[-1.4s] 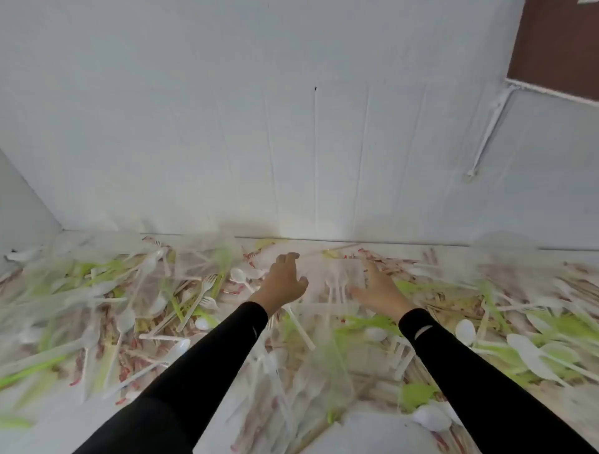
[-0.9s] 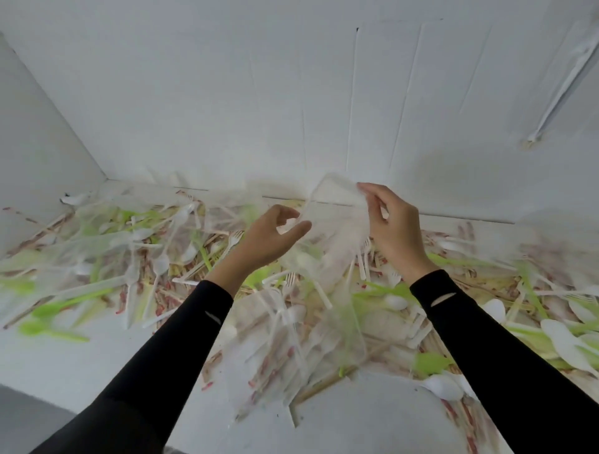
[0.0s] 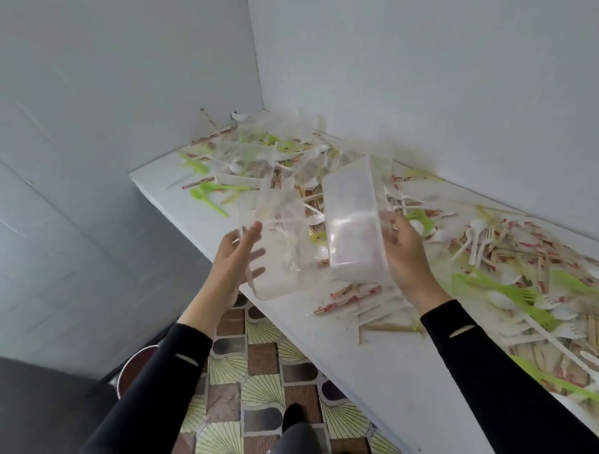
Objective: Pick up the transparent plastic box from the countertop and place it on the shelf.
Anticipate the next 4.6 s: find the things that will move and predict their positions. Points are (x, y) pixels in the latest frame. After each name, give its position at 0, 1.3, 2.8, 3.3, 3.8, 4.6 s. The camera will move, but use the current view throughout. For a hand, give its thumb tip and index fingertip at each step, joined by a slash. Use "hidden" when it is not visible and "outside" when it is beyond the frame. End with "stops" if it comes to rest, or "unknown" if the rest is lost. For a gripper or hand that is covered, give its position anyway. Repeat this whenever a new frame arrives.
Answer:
stack of clear plastic boxes: (356, 220) (248, 162) (331, 109) (371, 148) (457, 251) outside
clear plastic box: hidden hidden hidden (358, 148) (399, 139) hidden
left hand: (259, 223)/(248, 229) (213, 161)/(212, 166) (295, 105)/(289, 97) (351, 153)/(353, 121) (378, 138)/(388, 152) outside
right hand: (367, 227)/(373, 215) (246, 139)/(248, 133) (328, 129)/(333, 123) (367, 141)/(372, 149) (416, 260)/(441, 261) outside

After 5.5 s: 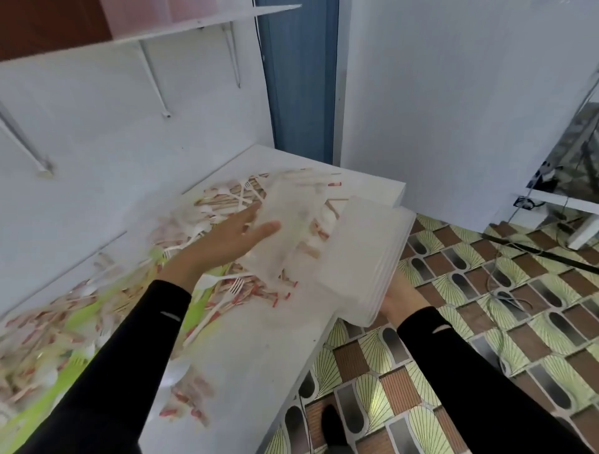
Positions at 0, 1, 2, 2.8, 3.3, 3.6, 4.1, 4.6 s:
stack of clear plastic boxes: (365, 260) (344, 179) (255, 181) (256, 167) (262, 144) (261, 125) (252, 128) (248, 144)
clear plastic box: (159, 220) (159, 220) (159, 220) (183, 185) hidden hidden hidden hidden
left hand: (283, 224)/(272, 206) (269, 188)/(269, 190) (172, 201)/(133, 207) (181, 163)/(170, 161) (237, 130)/(240, 122) (249, 132)/(245, 131) (278, 173)/(257, 170) (258, 175)/(247, 174)
right hand: (360, 252)/(362, 260) (345, 177)/(340, 174) (258, 170)/(255, 170) (262, 159)/(257, 160) (265, 147)/(260, 145) (273, 131)/(267, 128) (267, 133)/(265, 135) (259, 137)/(258, 145)

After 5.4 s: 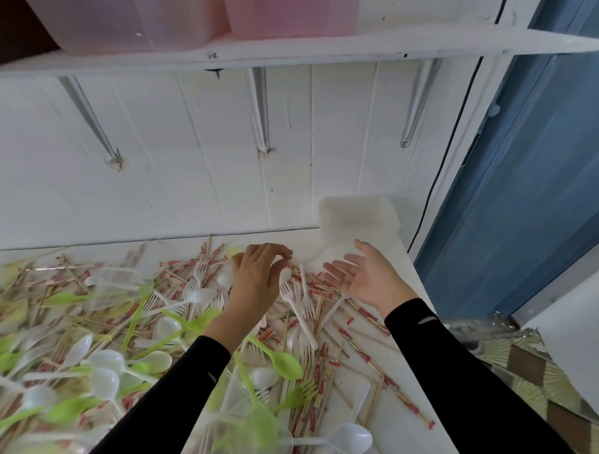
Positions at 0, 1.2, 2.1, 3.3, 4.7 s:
stack of clear plastic lids: hidden (98, 355) outside outside outside
clear plastic lid: hidden (214, 415) outside (62, 432) hidden
clear plastic lid: (117, 288) (117, 288) (117, 288) (117, 288) (109, 275)
left hand: (283, 258)/(288, 256) (44, 377)/(91, 364) outside outside outside
right hand: (350, 241)/(341, 257) (250, 385)/(245, 381) outside (104, 387)/(89, 389) (108, 313)/(113, 303)

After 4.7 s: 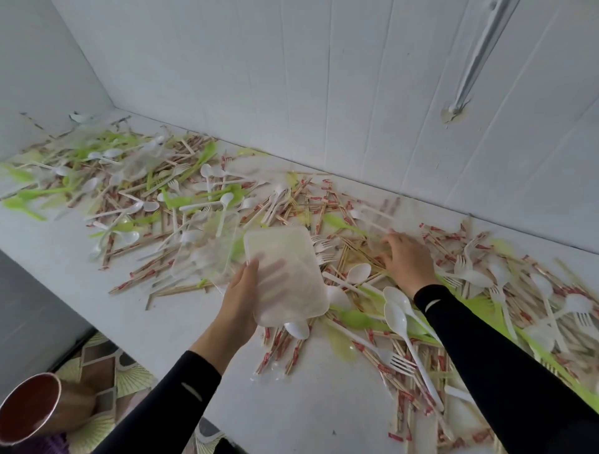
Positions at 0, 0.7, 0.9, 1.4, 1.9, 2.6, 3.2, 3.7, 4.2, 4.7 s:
stack of clear plastic lids: (285, 274) (210, 247) (165, 251) (110, 264) (111, 245) (166, 229) (184, 218) (162, 200) (127, 176) (125, 172)
clear plastic lid: (208, 253) (205, 253) (204, 253) (203, 254) (111, 227) hidden hidden hidden hidden hidden
left hand: (257, 257)/(269, 254) (198, 229)/(219, 235) (160, 249)/(173, 241) (95, 267)/(106, 250) (82, 216)/(117, 226) (146, 216)/(158, 214) (169, 201)/(179, 209) (156, 182)/(175, 195) (117, 173)/(136, 172) (106, 144)/(132, 160)
right hand: (384, 251)/(385, 244) (198, 285)/(200, 285) (170, 272)/(174, 263) (230, 249)/(236, 243) (130, 233)/(131, 215) (258, 244)/(258, 232) (206, 180)/(203, 172) (187, 193)/(185, 197) (232, 163)/(229, 178) (216, 157)/(211, 160)

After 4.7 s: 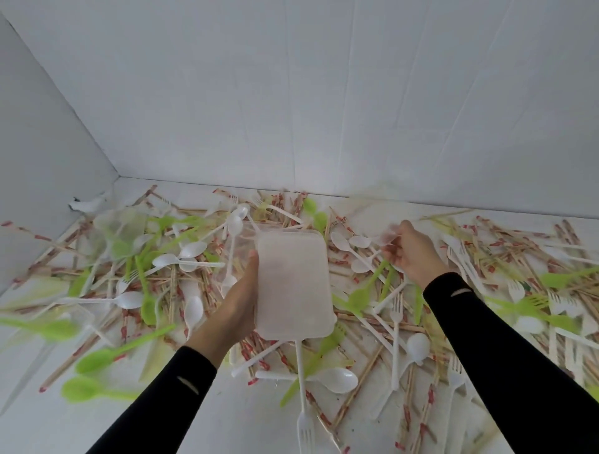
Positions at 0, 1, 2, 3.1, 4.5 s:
stack of clear plastic lids: (293, 285) (194, 405) (106, 337) (6, 283) (251, 293)
clear plastic lid: (120, 232) (120, 232) (120, 232) (129, 223) (334, 269)
left hand: (254, 251)/(288, 262) (187, 425)/(154, 389) (107, 346)/(82, 321) outside (232, 272)/(239, 262)
right hand: (396, 229)/(386, 232) (235, 408)/(217, 361) (131, 337)/(128, 309) (159, 227)/(160, 217) (379, 293)/(371, 282)

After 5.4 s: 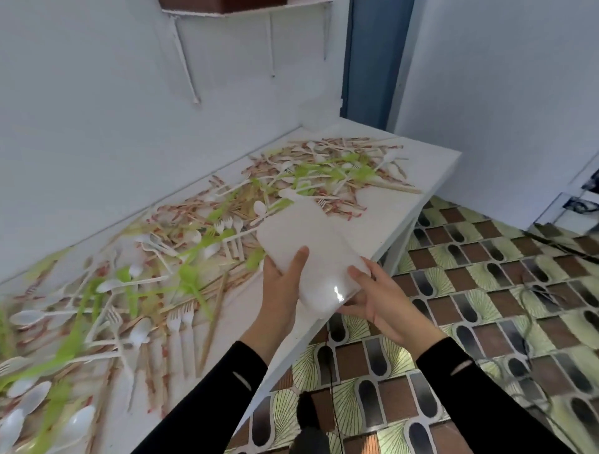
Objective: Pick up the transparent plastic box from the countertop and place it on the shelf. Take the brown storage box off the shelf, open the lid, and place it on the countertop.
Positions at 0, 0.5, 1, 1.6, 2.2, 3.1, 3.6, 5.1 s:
stack of clear plastic lids: (312, 256) (397, 212) (406, 168) (382, 155) (368, 125) (354, 69) (333, 82) (375, 38)
left hand: (310, 248)/(290, 239) (375, 173)/(373, 170) (401, 132)/(393, 126) (375, 120)/(362, 126) (354, 103)/(343, 101) (339, 89)/(335, 89) (317, 96)/(306, 103) (309, 7)/(313, 3)
right hand: (348, 269)/(350, 256) (435, 219)/(422, 213) (438, 166)/(426, 173) (407, 155)/(398, 156) (376, 123)/(370, 131) (364, 85)/(354, 65) (344, 91)/(341, 78) (324, 23)/(318, 23)

